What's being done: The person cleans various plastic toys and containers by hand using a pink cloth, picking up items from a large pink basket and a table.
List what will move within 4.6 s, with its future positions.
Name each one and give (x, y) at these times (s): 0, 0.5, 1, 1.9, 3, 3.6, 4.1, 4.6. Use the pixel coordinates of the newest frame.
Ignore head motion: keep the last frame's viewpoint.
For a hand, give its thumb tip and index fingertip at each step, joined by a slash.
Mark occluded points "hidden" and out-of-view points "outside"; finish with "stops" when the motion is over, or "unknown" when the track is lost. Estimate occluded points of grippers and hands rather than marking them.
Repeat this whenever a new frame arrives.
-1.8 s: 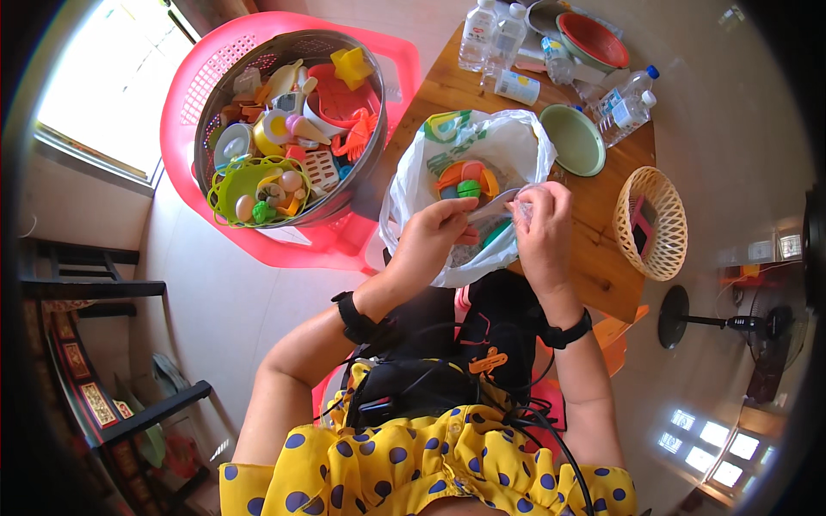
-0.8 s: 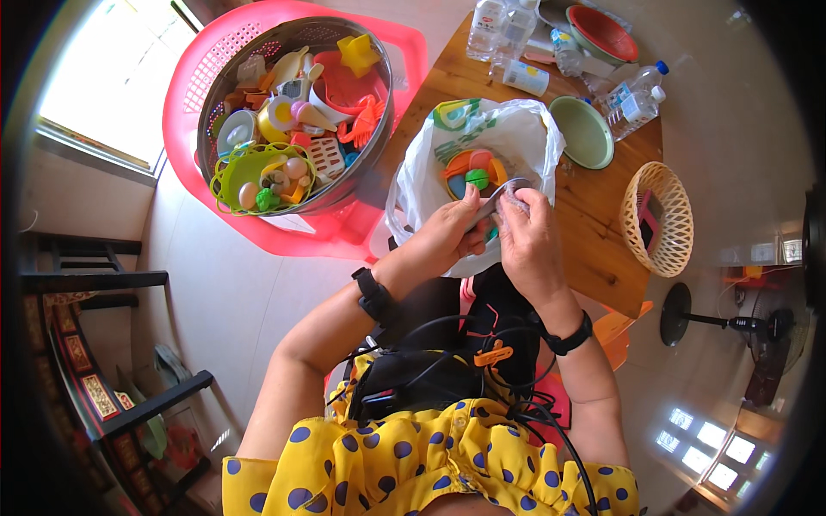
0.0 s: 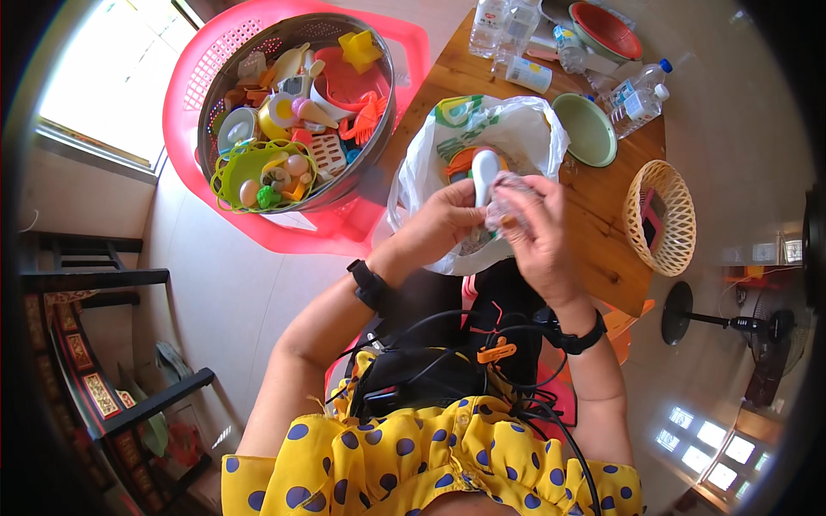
pink cloth: (506, 203) (516, 207) (516, 181) (528, 181) (523, 176) (519, 174) (523, 178) (512, 186)
white toy spoon: (484, 175) (507, 200) (509, 154) hidden hidden hidden hidden hidden
toy ice cream cone: (312, 112) (312, 112) (312, 112) (312, 112) (454, 163) (495, 213) (499, 213) (492, 205)
left hand: (490, 205)/(504, 187) (508, 238)/(518, 228) (491, 150)/(525, 171) (367, 95)/(361, 83) (460, 186)/(453, 173) (495, 202)/(503, 206) (485, 196)/(508, 205) (485, 195)/(503, 193)
right hand: (504, 216)/(501, 197) (520, 184)/(525, 166) (501, 209)/(507, 167) (530, 194)/(529, 169) (520, 185)/(531, 164) (518, 184)/(522, 170) (519, 190)/(520, 175) (522, 197)/(515, 177)

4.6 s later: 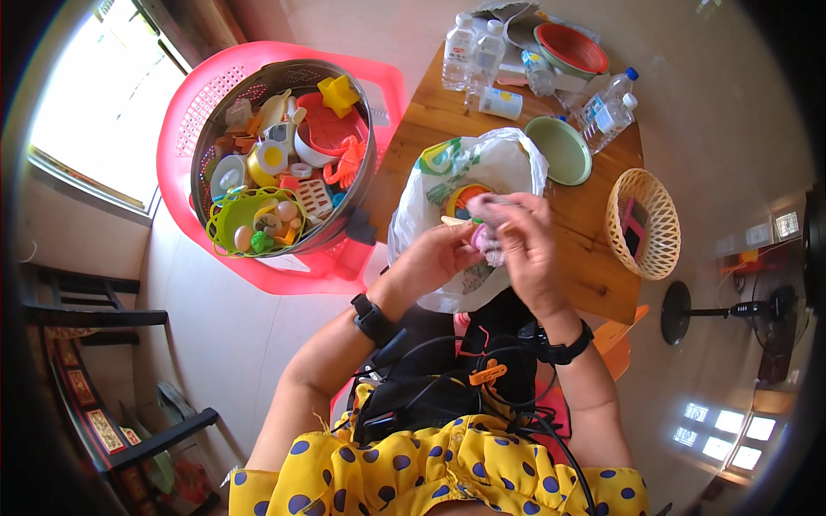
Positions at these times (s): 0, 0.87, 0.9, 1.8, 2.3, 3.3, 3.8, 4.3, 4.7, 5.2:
pink cloth: (488, 217) (496, 231) (496, 231) (497, 228) (485, 238) (511, 232) (506, 234) (509, 230) (478, 238) (500, 221)
toy ice cream cone: (475, 235) (468, 236) (468, 236) (490, 256) (495, 233) (503, 191) stops
small red plastic toy: (288, 183) (288, 183) (288, 183) (288, 183) (288, 183) (288, 183) (341, 190) (417, 203) (465, 205) (489, 256)
left hand: (466, 227)/(484, 222) (472, 231)/(482, 231) (471, 231)/(483, 232) (475, 231)/(496, 247) (485, 236)/(497, 253) (394, 163)/(384, 144) (294, 181)/(288, 170) (391, 164)/(415, 175) (467, 194)/(501, 205) (474, 213)/(507, 218)
right hand: (498, 226)/(490, 208) (490, 244)/(490, 224) (491, 246)/(490, 227) (493, 240)/(501, 212) (499, 246)/(498, 216) (518, 221)/(521, 215) (513, 225)/(517, 216) (524, 220)/(521, 207) (478, 266)/(472, 233) (493, 234)/(509, 206)

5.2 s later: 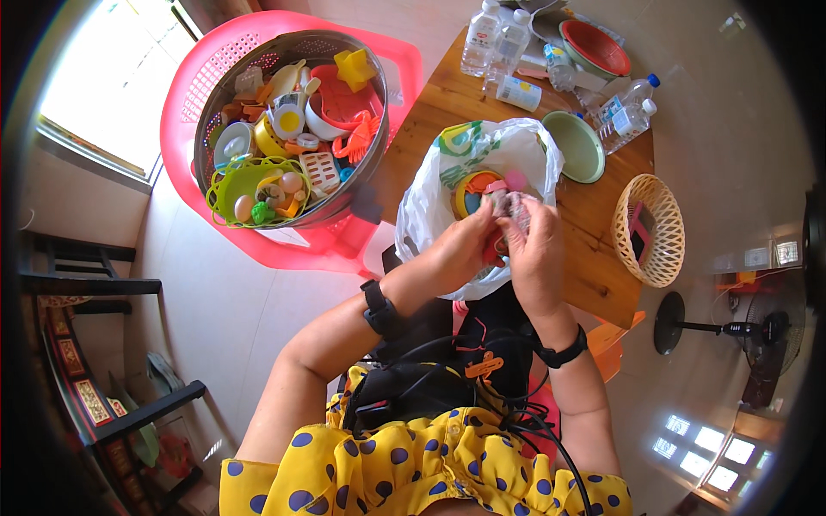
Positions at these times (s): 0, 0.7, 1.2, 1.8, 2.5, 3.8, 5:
pink cloth: (511, 210) (513, 218) (494, 235) (497, 220) (536, 211) (523, 212) (508, 229)
small red plastic toy: (496, 245) (504, 243) (485, 206) (488, 206) (491, 207) (503, 190) (503, 190)
toy fried egg: (289, 120) (289, 120) (289, 120) (289, 120) (289, 120) (300, 103) (483, 210)
left hand: (485, 200)/(517, 208) (514, 245)/(516, 228) (475, 186)/(504, 191) (480, 207)/(500, 210) (497, 226)/(487, 199) (304, 113)/(293, 111) (456, 182)/(487, 193)
right hand: (502, 222)/(521, 195) (513, 215)/(520, 218) (493, 254)/(485, 234) (487, 251)/(487, 219) (539, 207)/(547, 196) (528, 218)/(529, 196) (511, 238)/(506, 226)

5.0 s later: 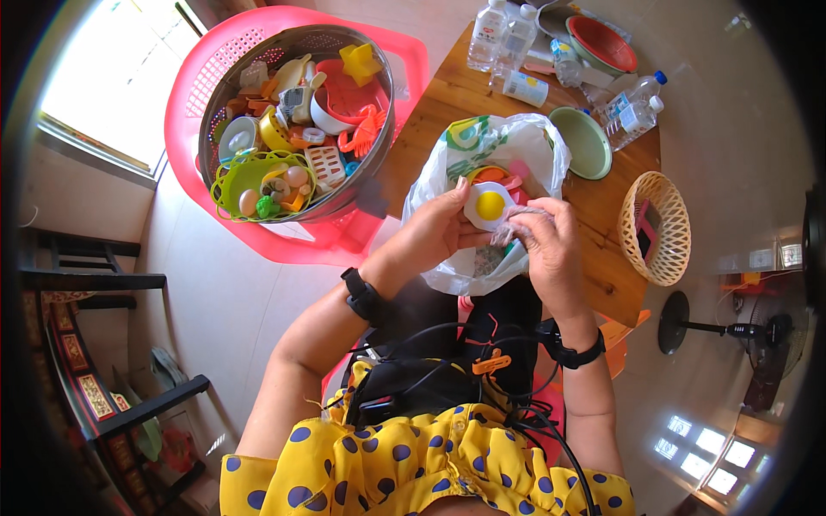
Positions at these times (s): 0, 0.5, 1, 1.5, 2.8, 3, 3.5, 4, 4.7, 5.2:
pink cloth: (514, 224) (507, 220) (499, 230) (527, 225) (502, 216) (502, 201) (537, 197) (529, 203) (502, 212) (516, 209)
toy fried egg: (489, 205) (497, 235) (490, 210) (496, 230) hidden hidden (467, 230) stops
small white toy ring: (314, 135) (314, 135) (314, 135) (314, 135) (314, 135) (314, 135) (314, 135) hidden hidden (493, 220)
left hand: (462, 177)/(493, 189) (481, 195)/(508, 216) (470, 186)/(500, 192) (485, 198)/(507, 218) (483, 185)/(516, 191) (500, 191)/(531, 194) (490, 186)/(477, 158) (322, 136)/(316, 133) (499, 232)/(499, 214) (489, 214)/(504, 209)
right hand: (517, 233)/(512, 222) (512, 222)/(508, 209) (510, 246)/(495, 226) (515, 232)/(521, 214) (510, 232)/(510, 209) (508, 211)/(502, 184) (545, 206)/(549, 190) (537, 216)/(539, 198) (502, 231)/(503, 203) (515, 227)/(525, 200)

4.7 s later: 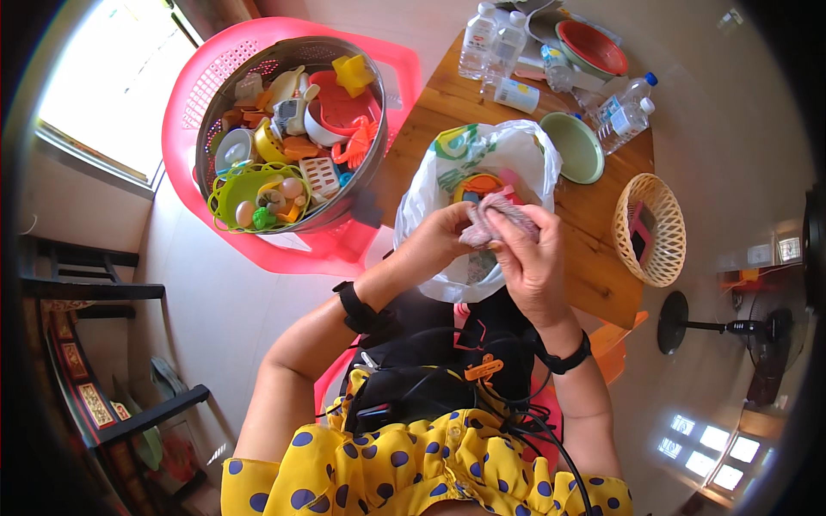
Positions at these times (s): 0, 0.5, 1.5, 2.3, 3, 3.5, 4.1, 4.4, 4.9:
pink cloth: (496, 221) (509, 217) (503, 242) (532, 234) (518, 206) (525, 207) (519, 213) stops
left hand: (493, 239)/(493, 222) (482, 222)/(497, 217) (493, 214)/(506, 216) (492, 227)/(506, 234) (500, 212)/(512, 222) (442, 169)/(433, 148) (363, 150)/(347, 146) (367, 158)/(348, 150) (351, 136)/(329, 137)
right hand: (496, 239)/(496, 212) (509, 234)/(518, 207) (497, 251)/(506, 236) (562, 222)/(555, 199) (511, 210)/(514, 201) (521, 214)/(534, 204) (515, 222)/(527, 204) (513, 224)/(527, 208) (519, 220)/(532, 210)

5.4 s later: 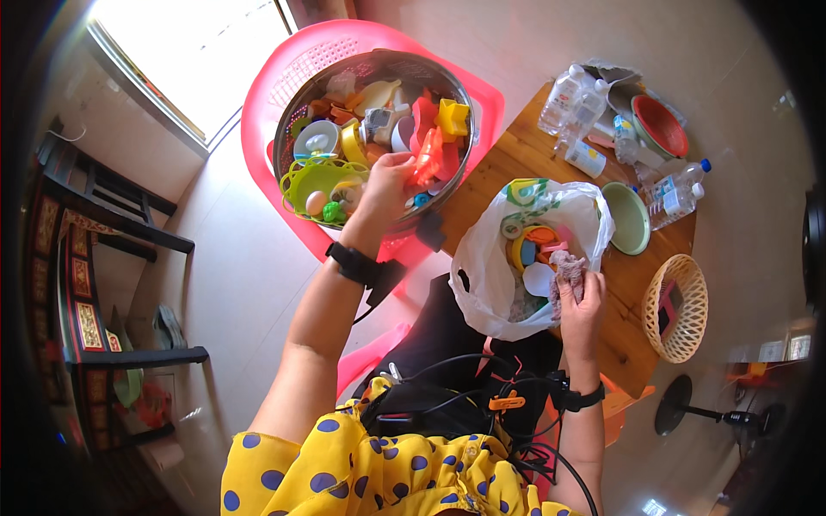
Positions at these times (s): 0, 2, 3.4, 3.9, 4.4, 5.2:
pink cloth: (567, 273) (547, 275) (557, 287) (595, 285) (556, 275) (541, 277)
orange toy lobster: (427, 160) hidden (552, 279) (545, 286) (531, 303) (531, 303)
left hand: (415, 154)/(419, 155) (536, 304)/(550, 280) (556, 272)/(571, 275) (540, 254)/(558, 264) (545, 260)/(562, 256) (527, 240)/(559, 258)
right hand: (561, 277)/(574, 269) (547, 296)/(549, 261) (547, 289)/(568, 271) (607, 281)/(602, 277) (556, 284)/(569, 262) (541, 290)/(546, 260)

